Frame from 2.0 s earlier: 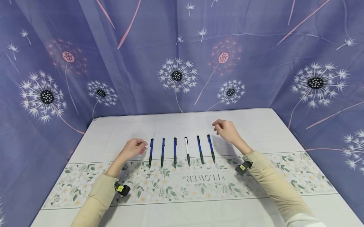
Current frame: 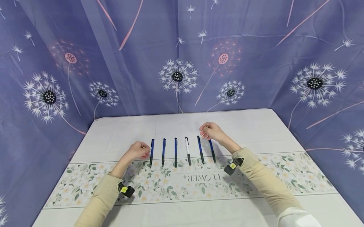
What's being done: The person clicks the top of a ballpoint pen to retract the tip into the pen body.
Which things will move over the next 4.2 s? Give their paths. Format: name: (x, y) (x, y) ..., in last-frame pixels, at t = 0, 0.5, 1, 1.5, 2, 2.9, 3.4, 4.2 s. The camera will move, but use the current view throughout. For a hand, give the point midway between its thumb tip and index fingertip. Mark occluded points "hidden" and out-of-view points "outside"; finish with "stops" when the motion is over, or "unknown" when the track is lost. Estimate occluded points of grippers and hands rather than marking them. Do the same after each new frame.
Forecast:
left hand: (151, 150) (153, 152) (153, 154) (154, 158) (154, 158) (152, 155) (153, 153) (158, 150)
right hand: (204, 128) (201, 130) (196, 131) (194, 132) (191, 133) (188, 135) stops

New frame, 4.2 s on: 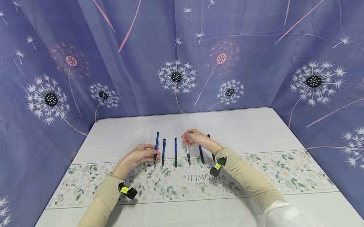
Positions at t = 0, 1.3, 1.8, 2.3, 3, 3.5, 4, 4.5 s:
blue ballpoint pen: (156, 148) (167, 150) (173, 150) (177, 151) (180, 150) stops
left hand: (158, 150) (169, 151) (175, 153) (179, 154) (183, 153) (185, 154) stops
right hand: (185, 137) (183, 137) (181, 136) (181, 134) stops

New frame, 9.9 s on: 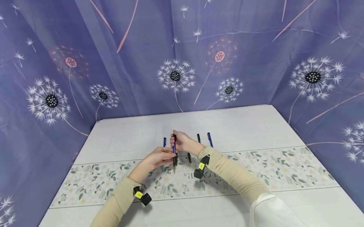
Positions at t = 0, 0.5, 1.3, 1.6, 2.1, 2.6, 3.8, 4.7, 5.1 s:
blue ballpoint pen: (175, 150) (173, 151) (168, 149) (168, 149) (166, 149) (165, 149) (161, 149) (159, 149) (157, 149)
left hand: (177, 153) (175, 153) (172, 153) (170, 153) (168, 153) (168, 152) (163, 152) (161, 152) (159, 152)
right hand: (175, 133) (172, 135) (167, 139) (167, 140) (166, 141) (167, 141) (163, 144) stops

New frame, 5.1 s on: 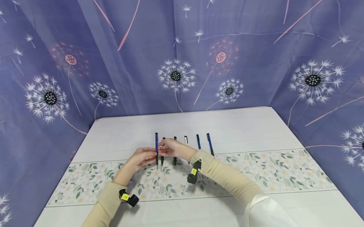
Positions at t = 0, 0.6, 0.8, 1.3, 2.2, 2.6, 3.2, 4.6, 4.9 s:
blue ballpoint pen: (156, 149) (151, 149) (151, 150) (150, 150) (151, 151) (151, 152) (152, 143) stops
left hand: (158, 152) (154, 152) (154, 153) (153, 154) (153, 156) (153, 155) (150, 151) (162, 149) (163, 150)
right hand: (160, 145) (156, 146) (156, 146) (155, 147) (156, 149) (158, 145) (161, 141) (169, 134) (169, 135)

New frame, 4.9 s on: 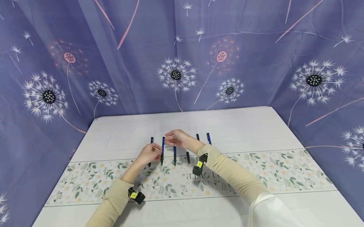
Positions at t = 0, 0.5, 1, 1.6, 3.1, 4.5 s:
left hand: (163, 150) (164, 152) (163, 153) (164, 154) (165, 151) (171, 154)

